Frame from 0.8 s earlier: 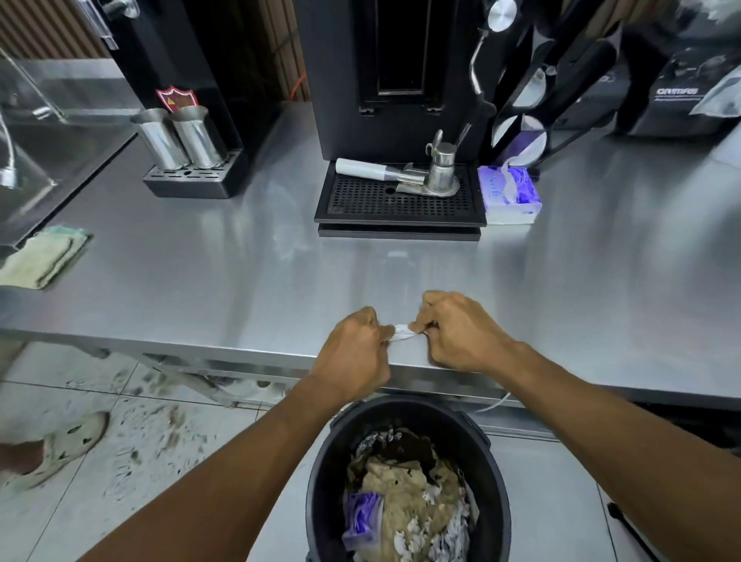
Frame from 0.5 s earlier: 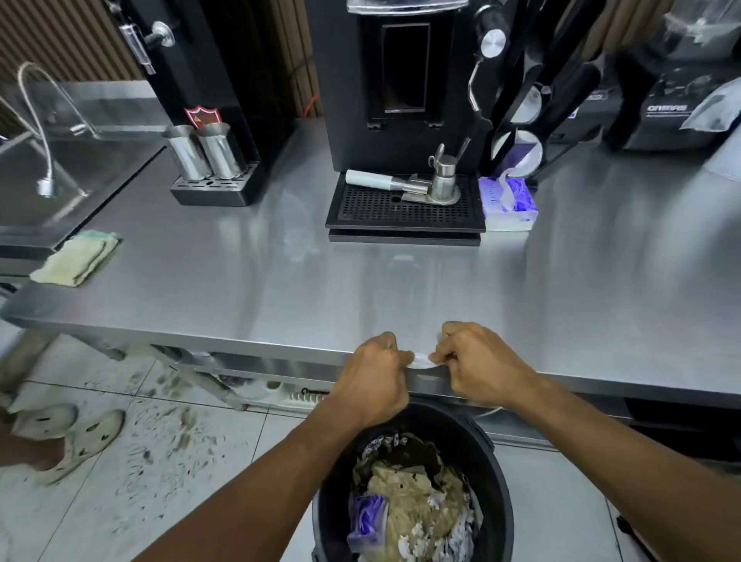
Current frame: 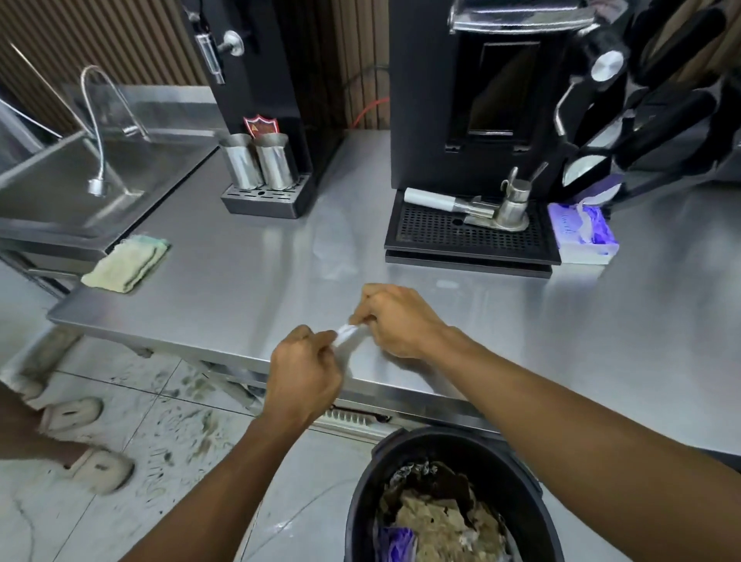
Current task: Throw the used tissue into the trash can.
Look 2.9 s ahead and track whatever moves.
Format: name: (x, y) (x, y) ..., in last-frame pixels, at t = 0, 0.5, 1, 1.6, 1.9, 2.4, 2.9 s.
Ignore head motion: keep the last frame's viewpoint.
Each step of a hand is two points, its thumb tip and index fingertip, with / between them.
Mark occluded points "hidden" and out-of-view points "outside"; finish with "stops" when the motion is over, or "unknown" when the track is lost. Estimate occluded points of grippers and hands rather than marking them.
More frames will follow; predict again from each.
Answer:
folded white tissue: (346, 334) (316, 295) (429, 297) (498, 361) (515, 403) (505, 475) (503, 528)
left hand: (323, 349)/(336, 338) (313, 306)/(315, 310) (423, 309)/(422, 306) (479, 366)/(482, 365) (489, 401)/(503, 393) (482, 467)/(487, 472) (461, 472)/(474, 474)
right hand: (371, 321)/(350, 320) (333, 284)/(316, 292) (449, 289)/(428, 293) (530, 359)/(506, 357) (549, 402)/(524, 397) (533, 472)/(521, 472) (533, 484)/(514, 470)

